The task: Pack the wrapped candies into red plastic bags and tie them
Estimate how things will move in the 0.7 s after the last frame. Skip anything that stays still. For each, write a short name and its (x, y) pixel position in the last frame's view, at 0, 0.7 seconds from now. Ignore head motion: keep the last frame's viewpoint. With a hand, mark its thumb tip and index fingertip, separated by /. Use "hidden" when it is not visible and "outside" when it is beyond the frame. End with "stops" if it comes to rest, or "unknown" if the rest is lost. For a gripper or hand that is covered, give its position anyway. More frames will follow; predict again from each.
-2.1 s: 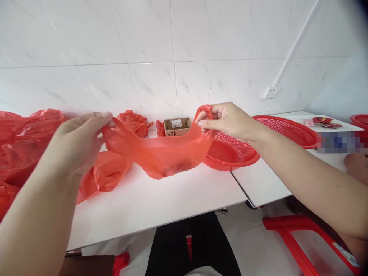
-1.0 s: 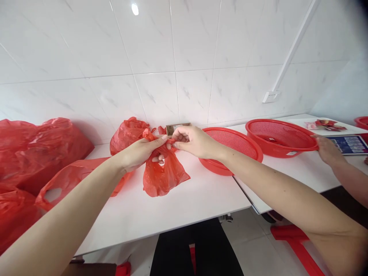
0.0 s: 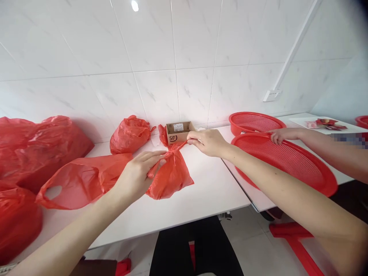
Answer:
red plastic bag: (171, 175) (180, 178)
left hand: (162, 162)/(170, 159) (182, 158)/(180, 165)
right hand: (189, 139)/(190, 143) (175, 144)/(179, 149)

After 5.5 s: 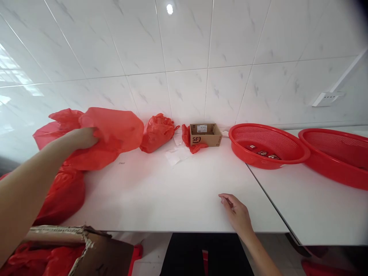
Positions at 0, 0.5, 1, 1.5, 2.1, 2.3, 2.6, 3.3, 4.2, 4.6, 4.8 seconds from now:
red plastic bag: hidden (184, 187) (205, 189) (209, 194) (207, 208) (208, 204) (212, 205) (213, 197) (218, 220) (219, 215) (221, 215)
empty red plastic bag: (106, 138) (129, 170) stops
red plastic basket: (268, 146) (268, 146) (268, 146) (268, 146) (268, 146) (268, 146) (268, 146) (270, 143) (276, 172) stops
square red and gold candy packet: hidden hidden hidden hidden hidden hidden hidden hidden (238, 171) (237, 164) (237, 161)
left hand: (99, 131)/(99, 132) (187, 163)/(188, 160) (168, 186)/(167, 184) (205, 197)/(206, 183) (186, 189)/(186, 192) (169, 183)/(169, 180) (206, 204)/(207, 199) (190, 205)/(195, 193) (185, 210)/(185, 193) (190, 204)/(184, 191) (193, 203)/(185, 190)
right hand: (223, 199)/(219, 198) (207, 189)/(204, 178) (237, 184)/(240, 185) (232, 186)/(227, 178) (227, 217)/(213, 204) (243, 214)/(219, 194) (230, 218)/(211, 199) (266, 166)/(262, 156) (254, 184)/(243, 167) unknown

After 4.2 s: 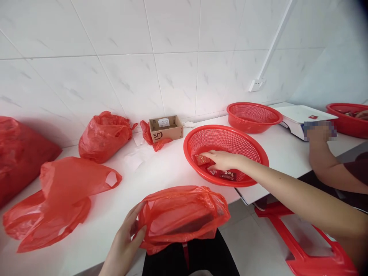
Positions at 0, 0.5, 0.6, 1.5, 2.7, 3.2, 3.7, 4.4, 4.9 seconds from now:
red plastic bag: (183, 217) (182, 213) (184, 211) (182, 208) (179, 210) (177, 211) (180, 209) (181, 210) (179, 207)
square red and gold candy packet: (201, 159) (196, 155) (194, 153) (188, 195) stops
red and white wrapped candies: (214, 171) (214, 171) (214, 171) (214, 171) (165, 208) stops
small red and white wrapped candies: (228, 175) (228, 175) (228, 175) hidden hidden (226, 172) (220, 154) (201, 160) (198, 146)
left hand: (147, 221)/(146, 201) (148, 216)/(144, 200) (152, 213)/(146, 198) (149, 215)/(141, 199) (142, 221)/(139, 211) (142, 223)/(140, 217) (142, 224)/(139, 217) (142, 225)/(139, 218) (138, 221)/(133, 207)

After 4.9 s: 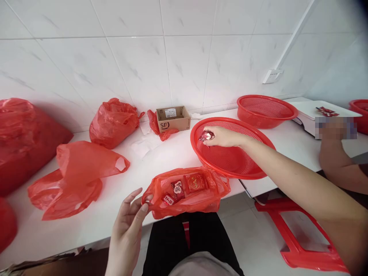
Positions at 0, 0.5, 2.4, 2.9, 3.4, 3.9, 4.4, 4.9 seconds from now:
red plastic bag: (185, 192) (182, 202) (174, 202) (173, 202) (169, 189) (164, 178) (165, 182) (162, 177)
small red and white wrapped candies: (206, 136) hidden (167, 215) (167, 215) hidden hidden hidden hidden
left hand: (147, 201)/(142, 190) (147, 200)/(135, 181) (138, 198)/(126, 184) (138, 195)/(127, 182) (114, 187)/(108, 188) (97, 136)/(104, 142) (171, 135)/(165, 149) (167, 161)/(168, 164)
right hand: (204, 145)/(203, 142) (175, 185)/(174, 172) (240, 170)/(231, 157) (231, 169)/(222, 163) (226, 156)/(231, 165) (199, 116)/(207, 121) (149, 139)/(144, 132) (161, 136)/(150, 132)

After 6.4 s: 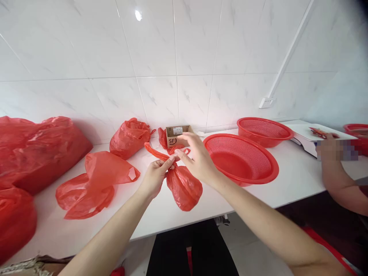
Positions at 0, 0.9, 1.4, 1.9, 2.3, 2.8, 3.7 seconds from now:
red plastic bag: (184, 186) (179, 190) (179, 199) (178, 196) (184, 192) (173, 175) (177, 194)
left hand: (176, 157)/(174, 171) (169, 169)/(174, 169) (176, 174)/(179, 176) (177, 173)/(181, 172) (176, 169)/(180, 166) (175, 177)/(173, 176) (174, 173)/(174, 167)
right hand: (177, 151)/(176, 144) (187, 172)/(185, 170) (184, 184)/(181, 185) (185, 176)/(181, 174) (187, 150)/(184, 161) (187, 169)/(187, 173) (179, 173)/(175, 172)

